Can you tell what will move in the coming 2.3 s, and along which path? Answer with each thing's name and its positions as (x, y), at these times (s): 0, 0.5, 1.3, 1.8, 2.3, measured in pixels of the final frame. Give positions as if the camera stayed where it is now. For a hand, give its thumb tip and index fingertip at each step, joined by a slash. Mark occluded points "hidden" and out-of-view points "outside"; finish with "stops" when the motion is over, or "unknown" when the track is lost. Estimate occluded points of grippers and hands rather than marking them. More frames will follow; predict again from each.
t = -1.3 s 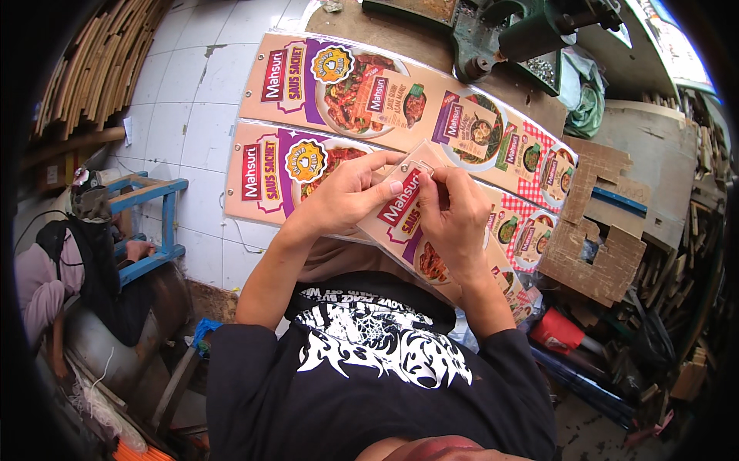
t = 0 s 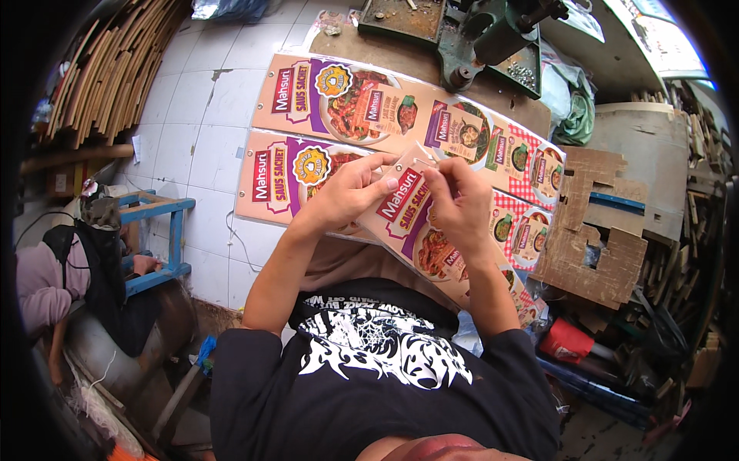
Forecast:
right hand: (435, 175)/(439, 180) (603, 202)/(594, 209) (420, 182)/(429, 183) stops

